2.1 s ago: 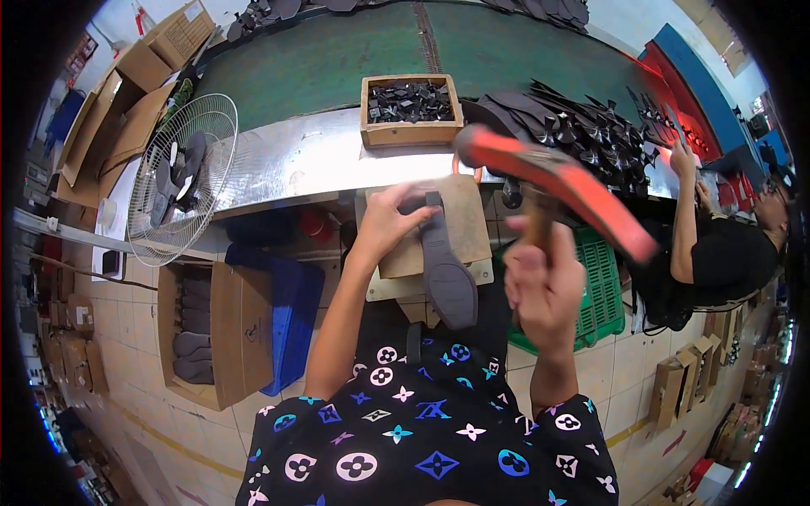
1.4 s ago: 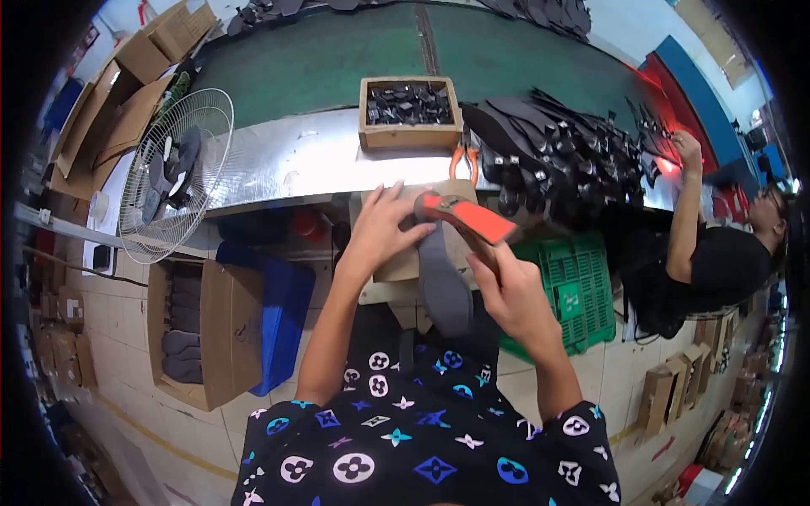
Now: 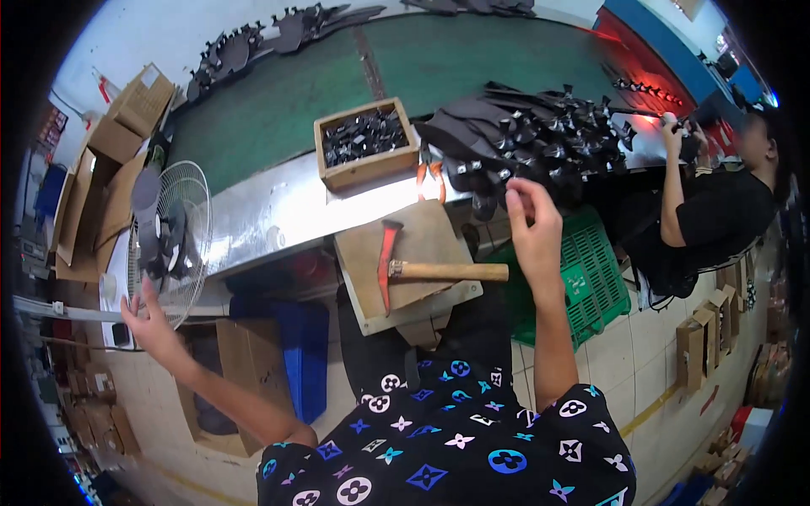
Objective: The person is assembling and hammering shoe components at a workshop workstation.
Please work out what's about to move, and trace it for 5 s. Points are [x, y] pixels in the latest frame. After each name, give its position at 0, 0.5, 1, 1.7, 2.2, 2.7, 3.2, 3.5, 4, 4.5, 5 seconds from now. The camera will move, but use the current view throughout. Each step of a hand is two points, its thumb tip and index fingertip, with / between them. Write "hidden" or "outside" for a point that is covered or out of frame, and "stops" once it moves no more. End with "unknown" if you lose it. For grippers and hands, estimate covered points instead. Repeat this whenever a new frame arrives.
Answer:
red-headed hammer with wooden handle: [420, 271] [420, 271] [420, 271] [557, 333] [516, 299] [541, 232] [541, 234] [512, 220] [435, 195] [402, 220] [432, 235]
dark grey heeled shoe sole: hidden hidden [356, 287] [407, 277] [407, 277] [407, 277] [407, 277] [407, 277] [411, 285] [416, 295] [415, 293]
small black heel tip: hidden hidden hidden hidden hidden [360, 146] [449, 281] [438, 280] [399, 219] [401, 223] [403, 227]
left hand: [139, 283]/[130, 293] [319, 268]/[283, 241] [358, 265]/[347, 262] [377, 188]/[366, 171] [353, 130]/[352, 118] [369, 154]/[365, 151] [435, 298]/[435, 273] [433, 291]/[420, 269] [409, 229]/[395, 208] [403, 237]/[397, 221] [402, 237]/[405, 222]
right hand: [511, 195]/[513, 185] [509, 142]/[496, 127] [421, 265]/[429, 222] [537, 329]/[540, 337] [485, 299]/[493, 299] [487, 254]/[473, 244] [460, 292]/[453, 276] [448, 286]/[442, 273] [420, 227]/[417, 214] [417, 234]/[410, 211] [445, 267]/[448, 253]

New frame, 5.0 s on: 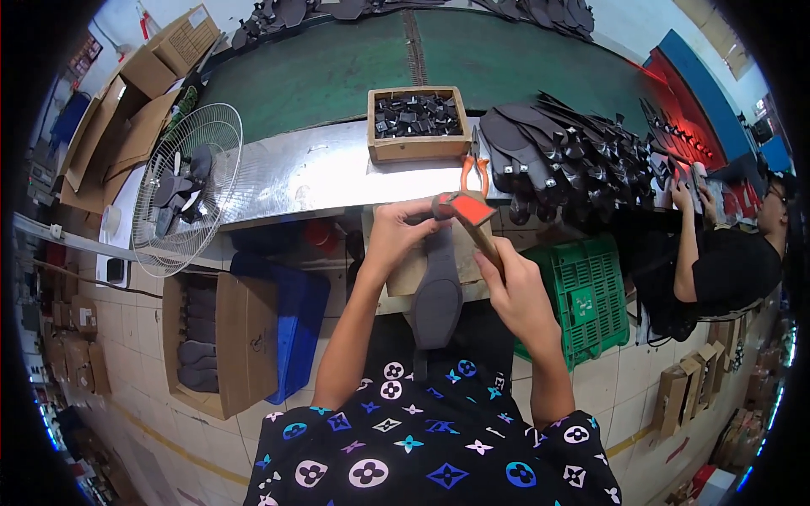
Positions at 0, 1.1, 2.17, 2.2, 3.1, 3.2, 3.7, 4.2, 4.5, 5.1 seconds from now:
red-headed hammer with wooden handle: [475, 228] [486, 227] [448, 270] [448, 270] [448, 270] [448, 270] [448, 270] [504, 283] [560, 360] [566, 313]
dark grey heeled shoe sole: [438, 283] [456, 356] [446, 456] [446, 456] [176, 188] hidden hidden hidden hidden hidden
dark grey heeled shoe sole: hidden hidden hidden hidden [581, 116] [586, 114] [442, 221] [429, 266] stops
small black heel tip: [440, 215] [453, 277] [507, 420] [505, 422] hidden hidden hidden hidden hidden hidden
left hand: [437, 225]/[443, 210] [453, 295]/[450, 282] [483, 434]/[483, 442] [482, 436]/[480, 443] [186, 204]/[161, 204] [224, 200]/[199, 190] [447, 223]/[428, 181] [425, 238]/[411, 222] [411, 177]/[400, 156] [414, 125]/[411, 121]
right hand: [482, 262]/[485, 249] [495, 258]/[500, 230] [506, 431]/[503, 396] [506, 435]/[502, 398] [594, 132]/[608, 127] [595, 121]/[605, 121] [503, 244]/[472, 170] [501, 301]/[512, 303] [545, 343]/[543, 360] [541, 303]/[546, 323]

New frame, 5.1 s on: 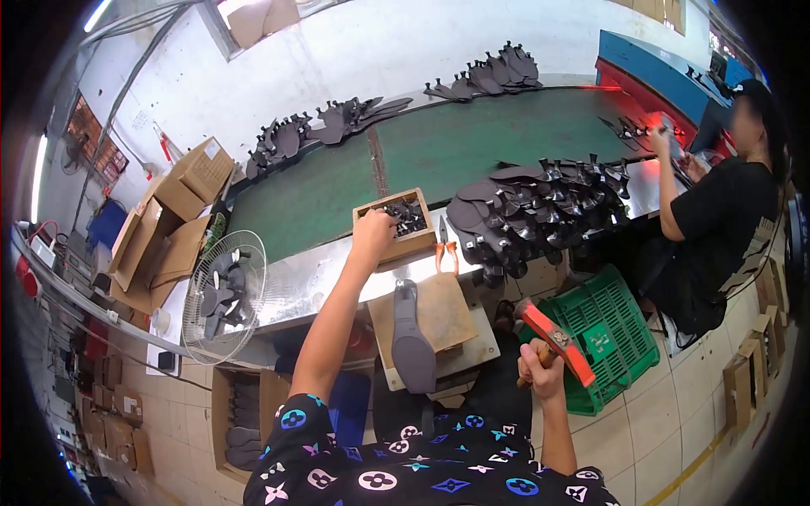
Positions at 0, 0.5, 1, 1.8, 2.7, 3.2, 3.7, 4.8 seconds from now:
red-headed hammer with wooden handle: [549, 349] [526, 291] [481, 298] [450, 268] [470, 286] [467, 289] [503, 278] [425, 337]
dark grey heeled shoe sole: [410, 336] [410, 336] [410, 336] [440, 349] [441, 345] [441, 348] [442, 352] [416, 412]
small black heel tip: hidden [425, 260] [438, 318] [422, 292] [426, 294] [424, 297] [424, 299] [422, 369]
left hand: [393, 229]/[390, 226] [414, 267]/[421, 269] [428, 333]/[421, 319] [426, 299]/[420, 288] [426, 303]/[427, 289] [428, 311]/[415, 278] [431, 319]/[395, 270] [426, 389]/[437, 398]
right hand: [523, 347]/[533, 364] [490, 298]/[484, 281] [441, 324]/[445, 304] [428, 289]/[427, 280] [460, 308]/[462, 291] [453, 316]/[455, 305] [478, 303]/[479, 296] [431, 353]/[409, 369]

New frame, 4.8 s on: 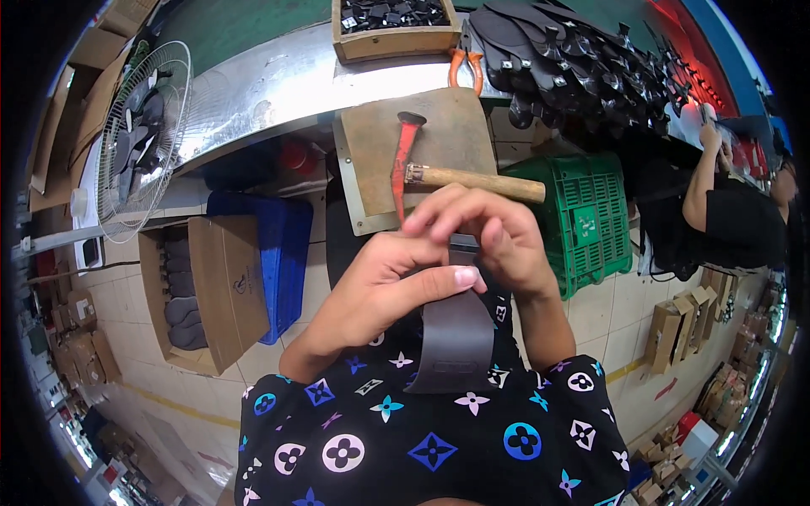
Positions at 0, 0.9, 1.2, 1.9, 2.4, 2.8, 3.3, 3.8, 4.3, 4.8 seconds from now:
red-headed hammer with wooden handle: [440, 177] [440, 177] [440, 177] [440, 177] [483, 204] [528, 248] [552, 155] [538, 92] [495, 76] [425, 96]
dark grey heeled shoe sole: [456, 323] [332, 141] [98, 187] stops
dark grey heeled shoe sole: hidden hidden hidden outside [383, 137] [471, 167] [471, 167] [471, 167] [429, 177] [440, 197]
small black heel tip: hidden hidden hidden hidden hidden hidden hidden [460, 110] [441, 94] [436, 104]
left hand: [465, 278]/[473, 289] [227, 124]/[250, 128] [119, 194]/[99, 207] [395, 124]/[305, 25] [350, 114]/[345, 89] [344, 34]/[330, 16] [336, 22]/[334, 20] [431, 113]/[437, 109] [442, 104]/[435, 86] [430, 133]/[423, 93]
right hand: [506, 229]/[436, 238] [511, 157]/[487, 138] [569, 60]/[575, 58] [430, 7]/[414, 18] [495, 229]/[505, 217] [508, 259]/[509, 266] [514, 166]/[510, 148] [478, 128]/[475, 110] [464, 106]/[463, 91] [446, 123]/[440, 100]

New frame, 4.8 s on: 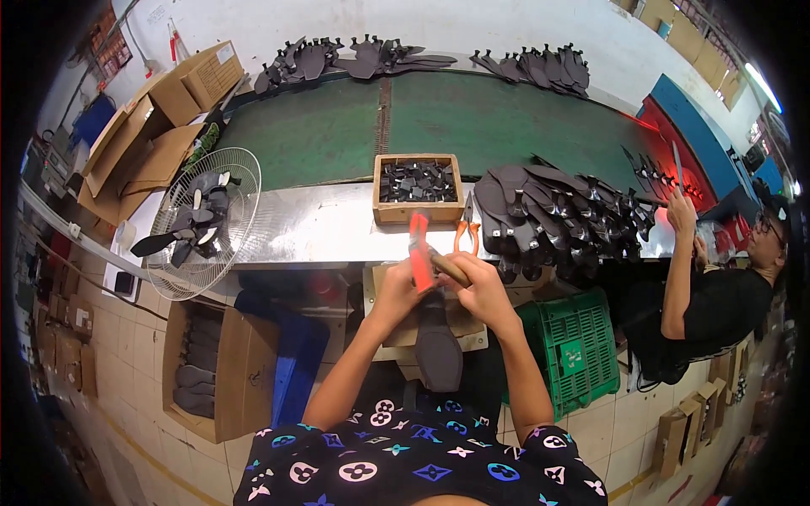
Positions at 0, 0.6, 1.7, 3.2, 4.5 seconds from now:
red-headed hammer with wooden handle: [434, 259] [483, 278] [477, 300] [436, 311] [436, 311]
dark grey heeled shoe sole: [437, 335] [439, 330] [437, 336] [389, 453] [194, 211]
small black heel tip: [442, 264] [438, 272] hidden [481, 441] hidden
left hand: [436, 286]/[434, 254] [434, 277]/[441, 267] [435, 294]/[436, 263] [467, 455]/[464, 475] [324, 269]/[271, 233]
right hand: [448, 280]/[444, 262] [474, 311]/[480, 299] [477, 322]/[481, 310] [484, 454]/[477, 426] [537, 154]/[532, 162]

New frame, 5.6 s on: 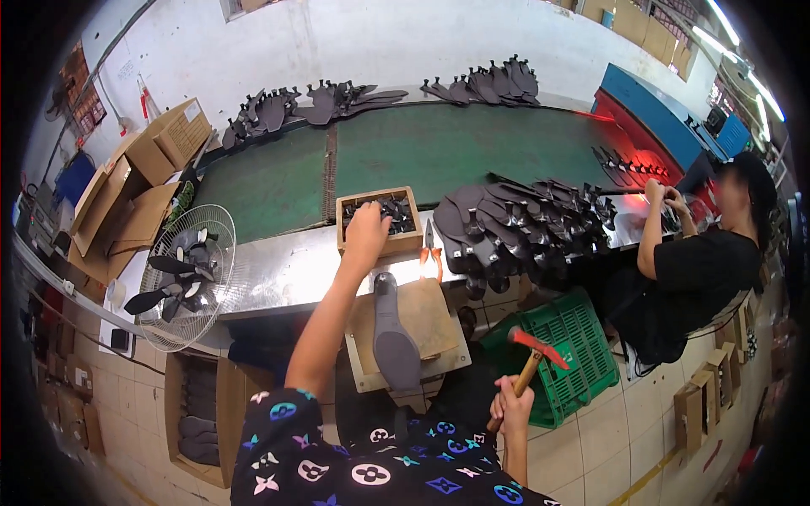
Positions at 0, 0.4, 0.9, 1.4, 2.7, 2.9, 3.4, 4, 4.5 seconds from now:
red-headed hammer with wooden handle: [530, 367] [561, 342] [541, 279] [508, 281] [410, 285] [400, 286] [424, 303] [430, 311] [447, 306]
dark grey heeled shoe sole: [392, 331] [392, 331] [392, 331] [392, 331] [415, 355] stops
small black heel tip: hidden hidden [414, 247] [431, 309] [393, 300] hidden hidden hidden [408, 298]
left hand: [386, 219]/[381, 211] [389, 210]/[387, 202] [417, 243]/[390, 205] [417, 305]/[405, 268] [401, 306]/[396, 292] [399, 306]/[396, 291] [400, 309]/[403, 296] [407, 327]/[380, 276] [405, 309]/[404, 298]
right hand: [506, 378]/[500, 386] [526, 346]/[515, 352] [493, 294]/[481, 288] [443, 315]/[438, 299] [407, 302]/[404, 289] [412, 305]/[411, 289] [428, 336]/[441, 331] [433, 337]/[440, 330] [446, 336]/[448, 323]

